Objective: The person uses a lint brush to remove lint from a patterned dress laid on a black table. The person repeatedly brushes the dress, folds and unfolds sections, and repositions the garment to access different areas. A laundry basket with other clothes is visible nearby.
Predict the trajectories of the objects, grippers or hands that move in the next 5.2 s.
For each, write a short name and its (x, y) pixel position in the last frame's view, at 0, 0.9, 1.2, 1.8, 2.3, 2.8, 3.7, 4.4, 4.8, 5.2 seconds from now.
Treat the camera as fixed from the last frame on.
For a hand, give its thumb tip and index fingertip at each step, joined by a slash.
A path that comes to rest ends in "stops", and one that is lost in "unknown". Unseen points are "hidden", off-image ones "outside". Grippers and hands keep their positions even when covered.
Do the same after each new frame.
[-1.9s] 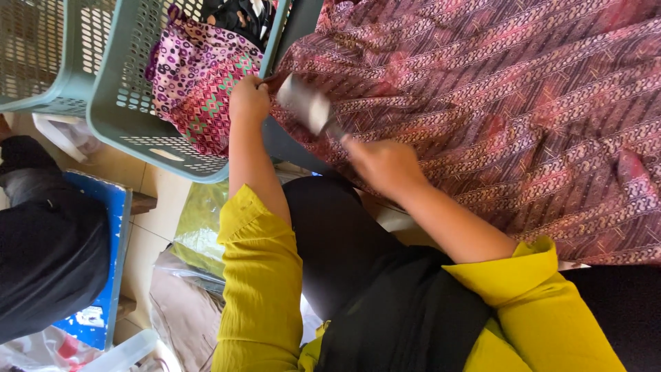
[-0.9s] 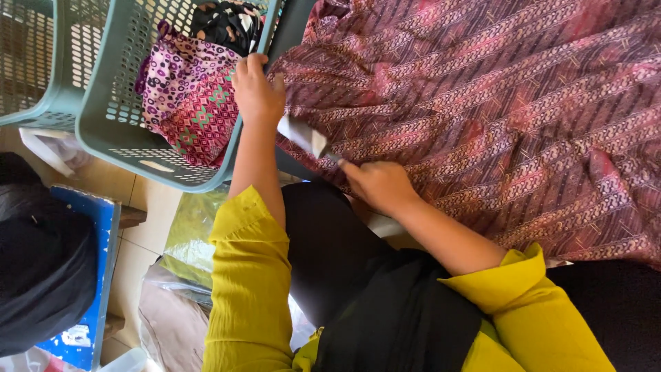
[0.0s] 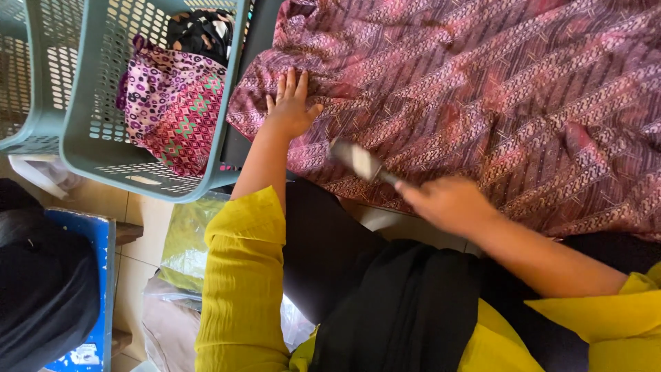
lint roller with dark handle: (368, 166) (367, 179) (435, 96) (423, 176) (425, 191) (449, 189) (457, 154) (457, 173) (478, 206) (484, 191)
left hand: (321, 107)/(304, 74) (326, 117)/(314, 71) (331, 113)/(333, 77) (362, 165)/(368, 104) (337, 167)/(350, 93) (339, 164)/(351, 91) (338, 124)/(330, 77) (352, 170)/(370, 99) (354, 169)/(372, 98) (373, 164)/(379, 104)
right hand: (416, 186)/(416, 190) (410, 196)/(416, 200) (445, 154)/(447, 142) (484, 188)/(460, 171) (482, 193)/(455, 180) (504, 190)/(476, 178) (518, 181)/(498, 161) (515, 183)/(494, 166) (544, 200)/(515, 189) (553, 190)/(525, 179)

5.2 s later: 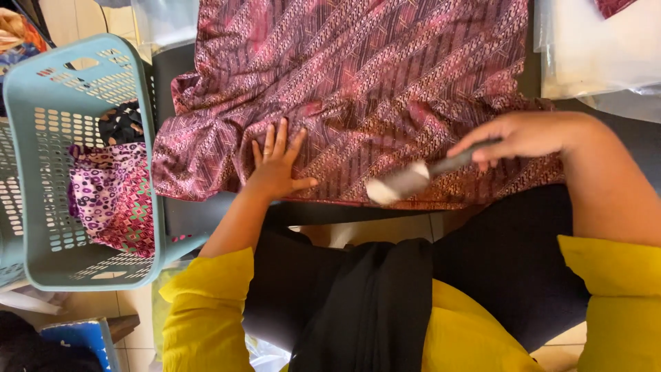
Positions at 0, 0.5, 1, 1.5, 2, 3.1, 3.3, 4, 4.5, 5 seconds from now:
lint roller with dark handle: (421, 175) (397, 173) (381, 177) (393, 176) (414, 182) (448, 122) (450, 136) (465, 173) (473, 166) (453, 172)
left hand: (317, 184)/(303, 128) (285, 187)/(276, 116) (330, 184)/(310, 120) (334, 187)/(321, 128) (324, 175)/(306, 123) (334, 188)/(332, 133) (331, 191)/(333, 135) (326, 189)/(329, 136) (313, 183)/(311, 122) (312, 177)/(306, 123)
right hand: (477, 153)/(453, 151) (454, 156)/(431, 151) (431, 165)/(415, 155) (444, 163)/(432, 155) (469, 162)/(458, 167) (509, 118)/(493, 114) (515, 130)/(492, 125) (520, 144)/(500, 144) (533, 140)/(510, 139) (514, 140)/(490, 139)

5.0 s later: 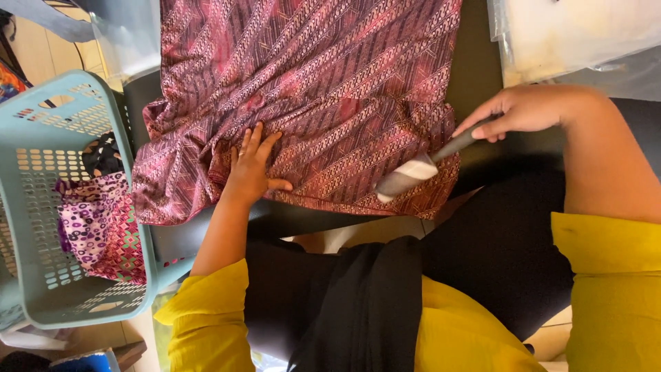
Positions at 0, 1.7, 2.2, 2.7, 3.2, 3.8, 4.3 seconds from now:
pink and maroon patterned dress: (306, 76) hidden outside outside outside (369, 66) (371, 69)
left hand: (291, 185)/(279, 133) (351, 243)/(372, 211) (223, 134)/(196, 95) (189, 178)/(191, 189) (274, 167)/(265, 133) (308, 245)/(326, 228) (270, 166)/(254, 130)

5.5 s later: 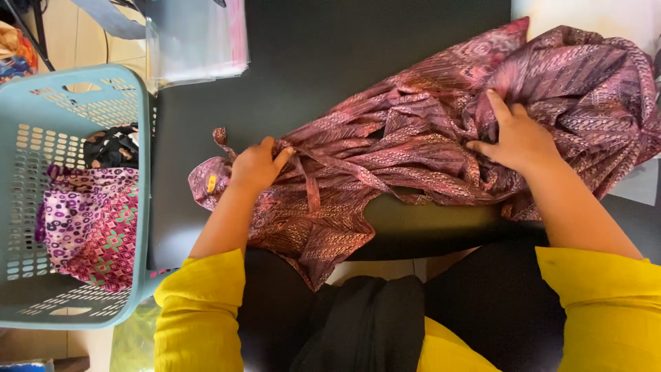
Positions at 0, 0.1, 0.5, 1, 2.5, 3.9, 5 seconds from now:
pink and maroon patterned dress: (439, 145) (435, 142) (408, 105) (413, 107) (403, 106) (402, 86) (392, 125)
left hand: (290, 149)/(270, 151) (276, 143)/(265, 150) (142, 133)/(142, 145) (232, 171)/(225, 169) (164, 87)/(144, 78) (211, 215)/(222, 208) (200, 181)/(197, 189)
right hand: (468, 146)/(487, 93) (471, 146)/(482, 110) (543, 105)/(552, 92) (518, 137)/(527, 132) (646, 19)/(640, 22) (533, 175)/(548, 122) (525, 85)/(557, 61)

